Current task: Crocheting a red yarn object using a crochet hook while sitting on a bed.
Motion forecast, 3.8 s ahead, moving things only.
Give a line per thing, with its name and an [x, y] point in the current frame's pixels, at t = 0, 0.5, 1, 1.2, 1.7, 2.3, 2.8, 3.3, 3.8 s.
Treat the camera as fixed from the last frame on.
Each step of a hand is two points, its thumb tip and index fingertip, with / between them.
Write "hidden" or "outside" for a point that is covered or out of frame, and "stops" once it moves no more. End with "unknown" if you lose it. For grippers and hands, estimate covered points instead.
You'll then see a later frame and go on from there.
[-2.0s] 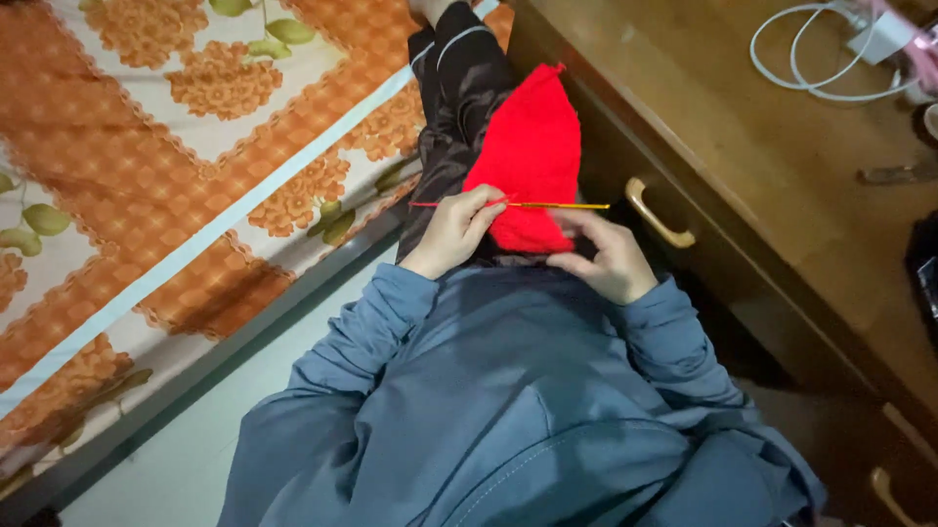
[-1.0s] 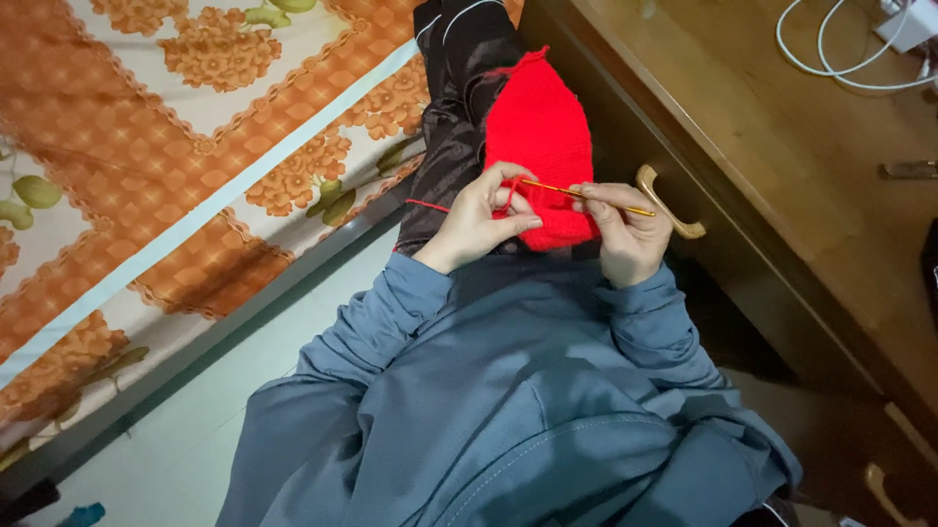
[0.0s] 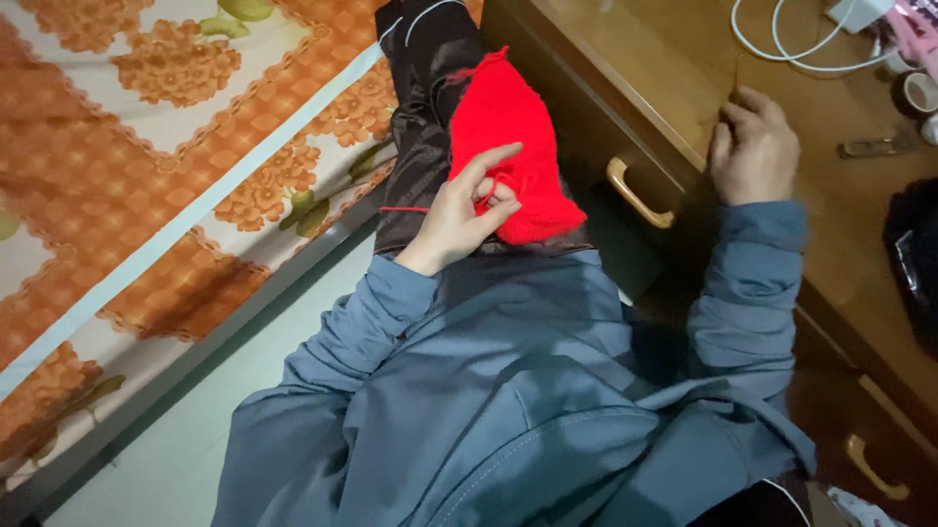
red crocheted piece: [510, 143] [505, 148] [533, 157] [525, 158] [515, 155] [531, 198] [514, 203] [516, 200] [518, 193]
left hand: [516, 204]/[519, 147] [518, 221]/[518, 151] [486, 177]/[491, 171] [472, 168]/[482, 162] [470, 184]/[473, 184] [469, 184]/[504, 148] [489, 166]/[504, 146] [437, 148]/[483, 112] [358, 143]/[365, 126]
right hand: [724, 122]/[723, 103] [548, 203]/[551, 194] [617, 195]/[627, 172] [582, 241]/[589, 209] [510, 243]/[511, 220] [623, 187]/[637, 144] [545, 197]/[533, 180] [549, 198]/[530, 175] [555, 193]/[538, 168]

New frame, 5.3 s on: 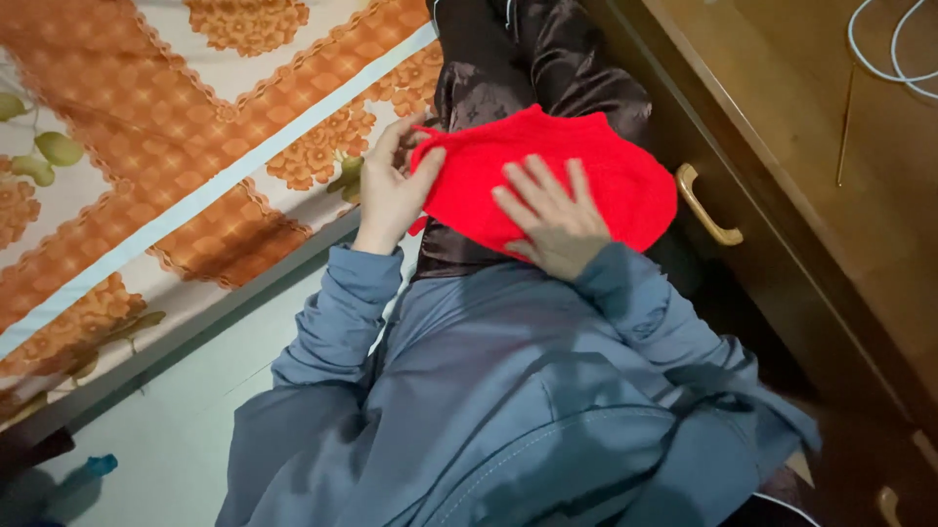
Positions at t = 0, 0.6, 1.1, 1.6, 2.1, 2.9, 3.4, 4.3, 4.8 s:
left hand: [438, 150]/[421, 113] [495, 227]/[468, 141] [464, 189]/[423, 127] [440, 169]/[448, 163] [509, 166]/[510, 103] [499, 219]/[498, 101] [528, 228]/[540, 164] [531, 205]/[543, 181] [521, 112]/[511, 131]
right hand: [498, 246]/[493, 191] [502, 173]/[494, 141] [496, 164]/[484, 121] [610, 144]/[628, 104] [566, 205]/[563, 164] [655, 172]/[683, 158] [545, 224]/[543, 178] [607, 189]/[653, 134] [590, 145]/[600, 130]

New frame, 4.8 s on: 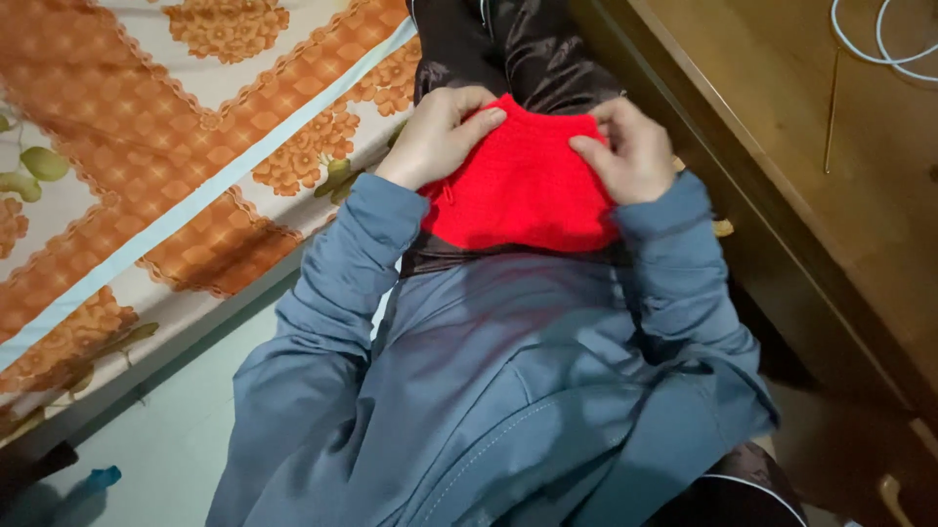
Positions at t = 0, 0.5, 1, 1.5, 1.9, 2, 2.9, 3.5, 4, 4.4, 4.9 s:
red crocheted piece: [525, 179] [555, 214] [524, 193] [546, 182] [551, 180] [556, 180] [540, 185] [543, 196] [548, 192] [555, 203] [565, 207]
gold crochet hook: [831, 113] [831, 113] [831, 113] [819, 95] [845, 94] [853, 94] [831, 132] [600, 206] [554, 217] [549, 181] [564, 199]
left hand: [502, 108]/[493, 128] [529, 145]/[535, 157] [490, 178]/[491, 105] [459, 215]/[440, 155] [466, 208]/[448, 157] [453, 191]/[457, 166] [445, 160]/[448, 155] [476, 186]/[475, 185] [498, 199]/[490, 191] [521, 219]/[525, 202] [551, 210]/[560, 159]
right hand: [575, 138]/[585, 122] [623, 158]/[633, 161] [554, 198]/[566, 144] [811, 113]/[834, 117] unknown

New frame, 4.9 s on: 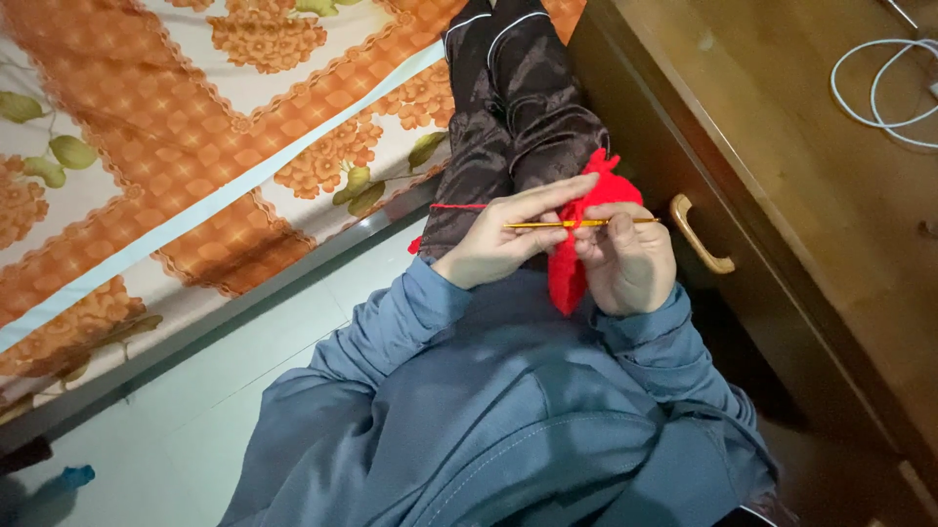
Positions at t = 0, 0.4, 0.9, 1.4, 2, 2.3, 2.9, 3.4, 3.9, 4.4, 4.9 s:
red crocheted piece: [583, 231] [586, 233] [546, 242] [515, 242] [571, 245] [598, 228] [606, 223] [568, 248] [602, 247] [602, 263] [597, 272]
gold crochet hook: [582, 224] [583, 244] [611, 290] [569, 279] [603, 238] [672, 214] [652, 203] [579, 271] [648, 234] [628, 256] [640, 237]
left hand: [573, 232]/[586, 186] [570, 246]/[572, 239] [595, 259]/[587, 252] [557, 258]/[560, 243] [530, 220]/[543, 219] [563, 209]/[561, 183] [556, 183]/[554, 131] [554, 155]/[595, 139] [558, 188]/[537, 257] [577, 201]/[603, 161] [622, 266]/[632, 174]
right hand: [619, 216]/[592, 211] [603, 243]/[593, 236] [627, 286]/[604, 279] [572, 273]/[562, 273] [619, 239]/[610, 236] [684, 216]/[669, 211] [669, 201]/[654, 202] [602, 259]/[592, 254] [671, 226]/[653, 226] [650, 247]/[632, 246] [667, 234]/[647, 232]

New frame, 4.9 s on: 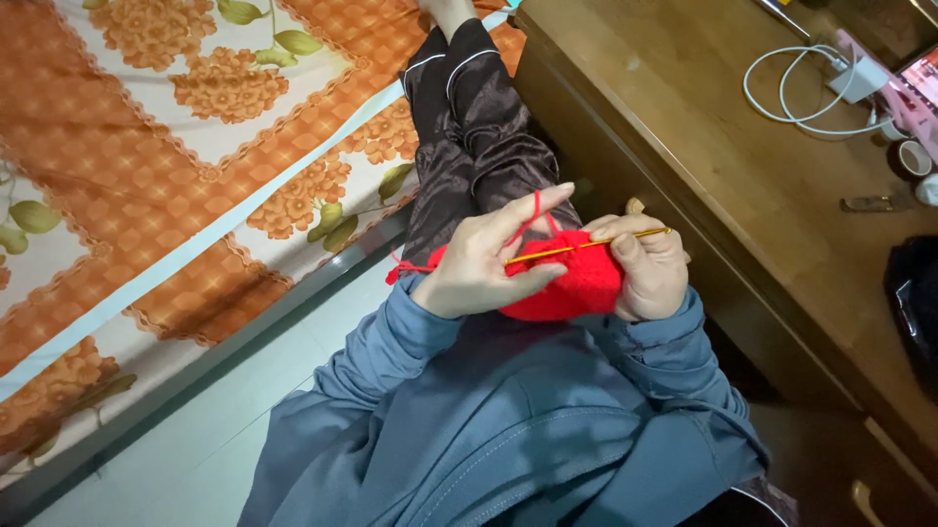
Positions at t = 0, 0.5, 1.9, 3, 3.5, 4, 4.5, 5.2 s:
red crocheted piece: [554, 281] [548, 288] [536, 269] [538, 275] [546, 281] [541, 271] [529, 285] [520, 281]
gold crochet hook: [589, 244] [597, 247] [645, 230] [587, 237] [600, 248] [618, 226] [638, 247] [636, 232]
left hand: [573, 272]/[569, 189] [568, 297]/[577, 183] [418, 180]/[445, 152] [481, 230]/[482, 170] [519, 246]/[513, 268] [555, 285]/[559, 207] [565, 270]/[581, 206] [557, 272]/[571, 193]
right hand: [614, 239]/[596, 240] [608, 243]/[593, 244] [622, 233]/[617, 231] [560, 249]/[553, 244] [573, 256]/[563, 255] [602, 227]/[586, 226] [587, 255]/[598, 241] [590, 241]/[599, 239]

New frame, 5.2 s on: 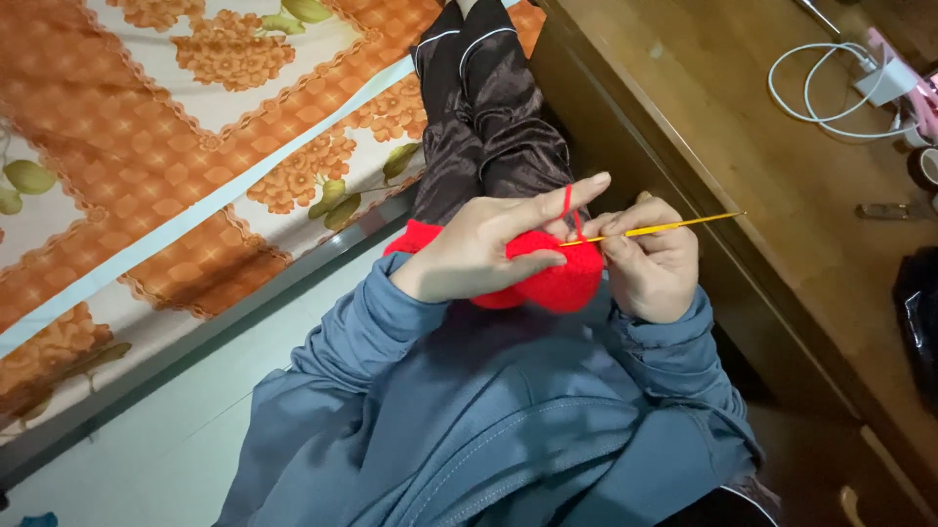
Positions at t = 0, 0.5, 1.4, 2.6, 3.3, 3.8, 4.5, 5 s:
red crocheted piece: [531, 272] [530, 273] [528, 273] [505, 262] [551, 280] [528, 250] [560, 264] [555, 279]
gold crochet hook: [652, 228] [646, 239] [674, 221] [671, 285] [691, 285] [672, 240] [664, 233] [708, 243]
left hand: [570, 266]/[592, 184] [573, 268]/[601, 187] [570, 272]/[595, 181] [569, 239]/[603, 189] [583, 241]/[585, 157] [578, 221]/[602, 182] [593, 230]/[584, 158] [587, 249]/[603, 178]
right hand: [604, 235]/[613, 233] [594, 244]/[603, 239] [625, 231]/[620, 231] [585, 241]/[593, 239] [623, 258]/[615, 247] [628, 225]/[623, 218] [628, 220]/[621, 212] [646, 237]/[630, 230]

